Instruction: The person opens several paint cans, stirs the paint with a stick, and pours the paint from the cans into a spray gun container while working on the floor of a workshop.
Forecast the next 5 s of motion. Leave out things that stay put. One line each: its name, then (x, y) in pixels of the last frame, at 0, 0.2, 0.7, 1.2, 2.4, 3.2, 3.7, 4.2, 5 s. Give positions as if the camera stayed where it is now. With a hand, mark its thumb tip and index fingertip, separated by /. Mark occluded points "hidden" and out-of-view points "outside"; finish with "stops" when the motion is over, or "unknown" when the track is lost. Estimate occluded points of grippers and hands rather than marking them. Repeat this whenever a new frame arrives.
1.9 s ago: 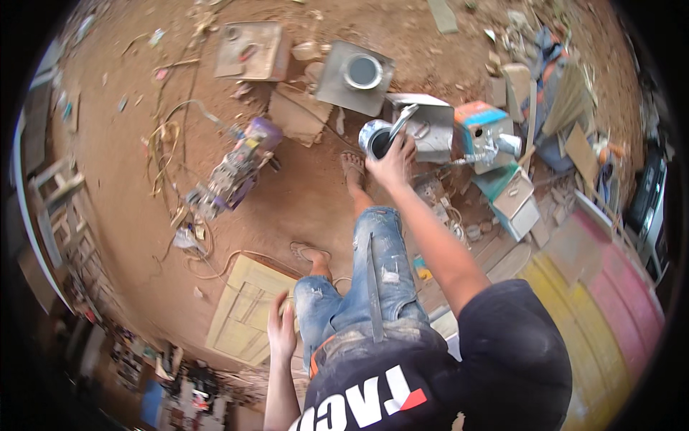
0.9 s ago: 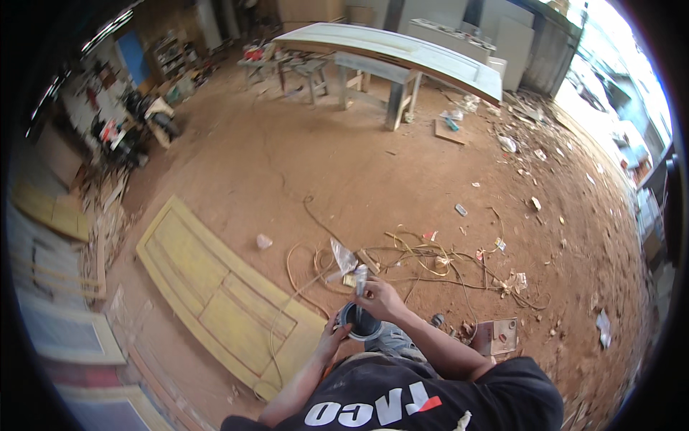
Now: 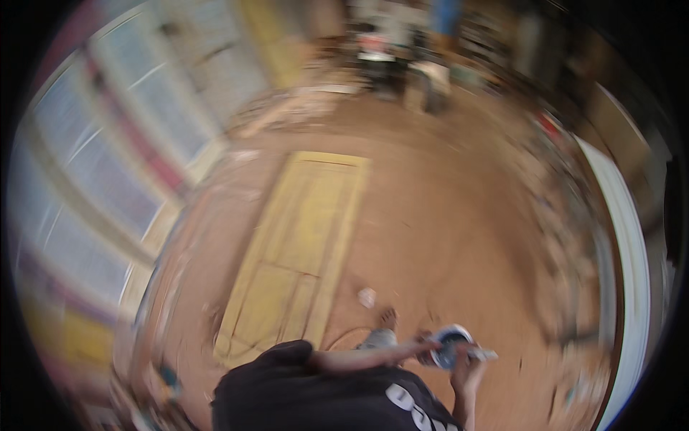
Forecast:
open paint can with blue and white label: (451, 347) (459, 276) (444, 188) (456, 145) (471, 90) (481, 68) (495, 67) (499, 66) (495, 86)
white stirring stick: (476, 352) (482, 261) (452, 167) (461, 126) (472, 82) (487, 67) (499, 65) (506, 64) (496, 86)
left hand: (440, 345)/(437, 336) (452, 270)/(439, 268) (440, 186)/(426, 198) (453, 141)/(444, 158) (469, 86)/(464, 96) (479, 69)/(476, 77) (492, 69)/(489, 74) (498, 68)/(495, 72) (498, 74)/(498, 76)
right hand: (461, 344)/(460, 346) (476, 255)/(476, 260) (448, 164)/(448, 170) (459, 124)/(459, 129) (470, 77)/(471, 81) (484, 64)/(485, 67) (496, 63)/(499, 64) (499, 66)/(501, 64) (496, 89)/(494, 85)

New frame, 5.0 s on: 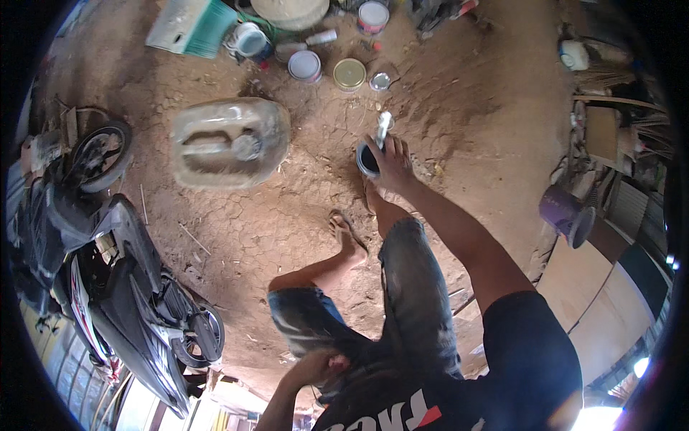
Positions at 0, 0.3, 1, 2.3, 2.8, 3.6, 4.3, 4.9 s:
open paint can with blue and white label: (370, 158) (361, 128) stops
white stirring stick: (382, 130) (372, 108) stops
paint can with dark red label: (349, 77) (349, 77) (340, 113) (327, 113) (380, 132) (390, 137) (385, 137) (384, 137)
gold can lid: (349, 72) (349, 72) (338, 111) (301, 136) (370, 165) (389, 173) stops
left hand: (341, 364)/(343, 358) (345, 108)/(338, 83) (346, 124)/(336, 94) (303, 140)/(297, 136) (378, 175)/(362, 141) (389, 161)/(401, 166) stops
right hand: (372, 175)/(367, 136) (362, 144)/(359, 110) (385, 139)/(395, 117) (335, 130)/(331, 91) (386, 150)/(382, 105) (392, 156)/(392, 115) (391, 152)/(386, 116) (389, 152)/(385, 117)

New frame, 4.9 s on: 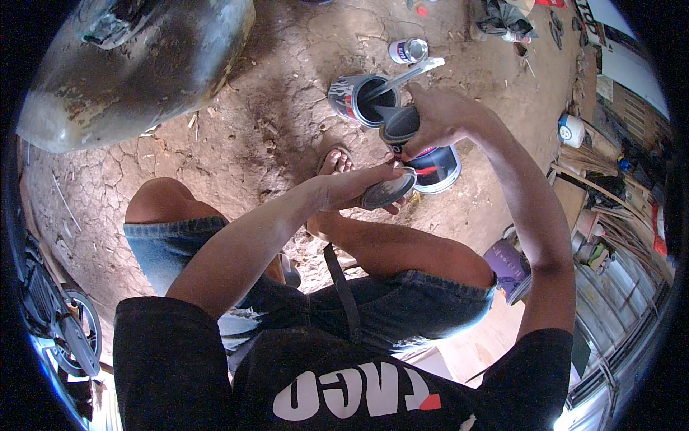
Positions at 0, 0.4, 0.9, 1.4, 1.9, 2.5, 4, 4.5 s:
paint can with dark red label: (402, 128) (401, 127) (405, 129) (422, 144) (441, 97) stops
gold can lid: (388, 189) (387, 187) (380, 184) (350, 157) (321, 47) stops
small tin can: (408, 52) (408, 52) (408, 52) (408, 52) (408, 52) (409, 42) (393, 129) (395, 125)
small silver lid: (417, 50) (417, 50) (417, 50) (417, 50) (417, 50) (413, 41) (321, 125) (324, 117)
left hand: (402, 166)/(409, 185) (401, 161)/(412, 178) (394, 171)/(387, 164) (352, 160)/(347, 145) (340, 65)/(313, 19) (363, 55)/(349, 29) (307, 123)/(301, 123) (309, 115)/(302, 116)
right hand: (411, 158)/(416, 99) (409, 156)/(415, 94) (405, 162)/(419, 91) (402, 162)/(452, 133) (410, 104)/(460, 96) (402, 57)/(416, 34) (385, 139)/(407, 110) (385, 133)/(408, 106)

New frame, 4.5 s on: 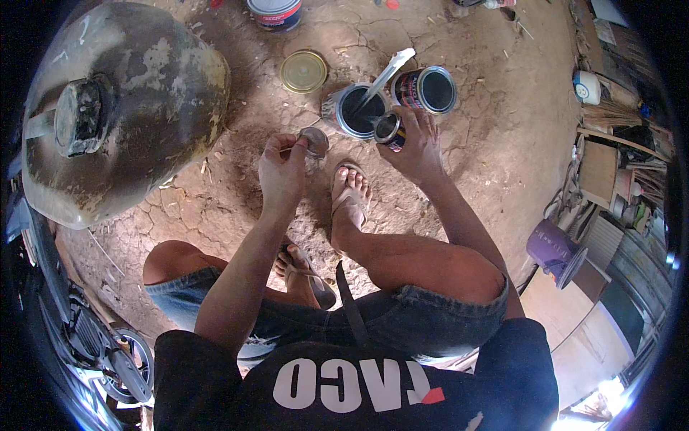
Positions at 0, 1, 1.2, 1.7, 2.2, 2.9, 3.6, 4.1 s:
small tin can: (391, 130) (456, 107) (455, 107) (436, 107) (408, 114) (446, 92) (443, 118) (442, 115)
small silver lid: (313, 141) (318, 142) (318, 138) (319, 138) (320, 136) (311, 82) (325, 42) (325, 42)
dark plastic-wrapped jerrycan cap: (81, 115) (81, 115) (81, 115) (81, 115) (81, 115) (81, 115) (81, 115) (92, 106)
left hand: (302, 142)/(297, 144) (307, 138)/(302, 141) (307, 136)/(302, 138) (308, 136)/(304, 137) (308, 134)/(305, 136) (297, 85)/(291, 88) (303, 141)/(297, 132) (114, 121)/(97, 50)
right hand: (383, 140)/(397, 108) (450, 113)/(467, 88) (450, 112)/(465, 86) (425, 121)/(445, 91) (397, 130)/(420, 98) (443, 101)/(463, 76) (450, 112)/(451, 103) outside

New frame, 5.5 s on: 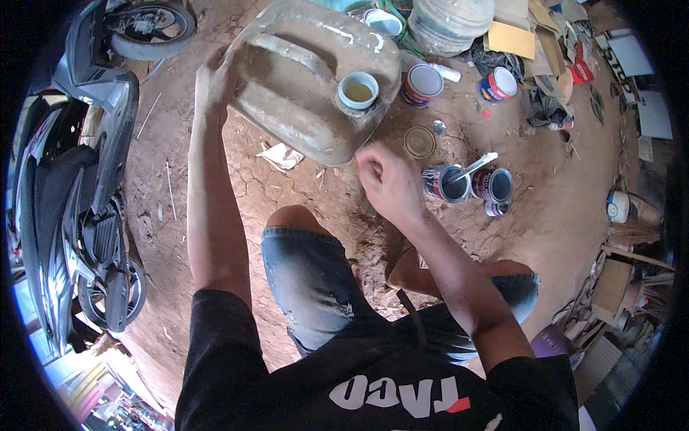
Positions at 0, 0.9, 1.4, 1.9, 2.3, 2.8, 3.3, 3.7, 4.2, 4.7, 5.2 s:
large translucent plastic jerrycan: (312, 81) (350, 151) (361, 159) (348, 158) (349, 154) (352, 150) (351, 151) (353, 149) (353, 150) (363, 157) (377, 176)
left hand: (236, 48)/(234, 50) (269, 93)/(287, 103) (267, 90)/(284, 99) (244, 107)/(261, 112) (247, 106)/(254, 115) (250, 101)/(253, 112) (247, 100)/(253, 113) (249, 100)/(254, 112) (248, 102)/(253, 113) (260, 113)/(270, 121) (253, 144)/(266, 147)
right hand: (364, 170)/(361, 162) (375, 152)/(393, 173) (442, 150)/(429, 183) (428, 146)/(416, 172) (443, 144)/(434, 174) (450, 143)/(437, 173) (452, 144)/(438, 174) (452, 145)/(437, 170) (454, 145)/(440, 173) (454, 142)/(434, 165) (485, 159)/(464, 184)

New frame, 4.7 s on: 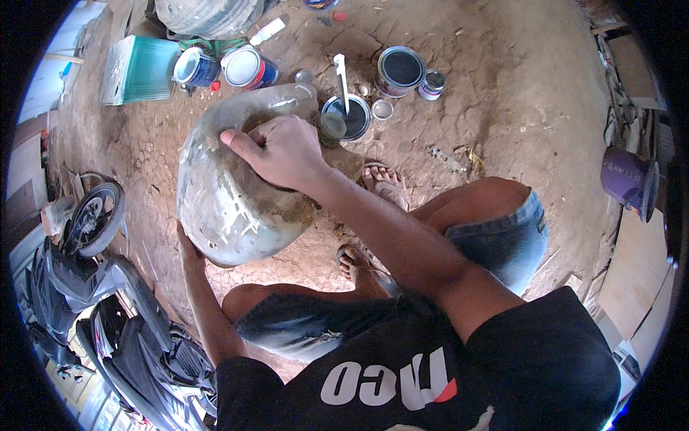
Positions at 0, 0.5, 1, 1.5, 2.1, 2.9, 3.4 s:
large translucent plastic jerrycan: (258, 175) (266, 190) (292, 160) (312, 137) stops
left hand: (175, 219)/(193, 210) (182, 248)/(199, 233) (191, 247)/(216, 230) (184, 246)/(212, 231) (179, 247)/(209, 238) (181, 245)/(208, 236) (198, 235)/(222, 215)
right hand: (222, 141)/(259, 156) (215, 146)/(268, 158) (272, 83)/(321, 118) (304, 47)/(349, 92) (314, 43)/(342, 89) (311, 41)/(337, 87) (258, 75)/(310, 102)

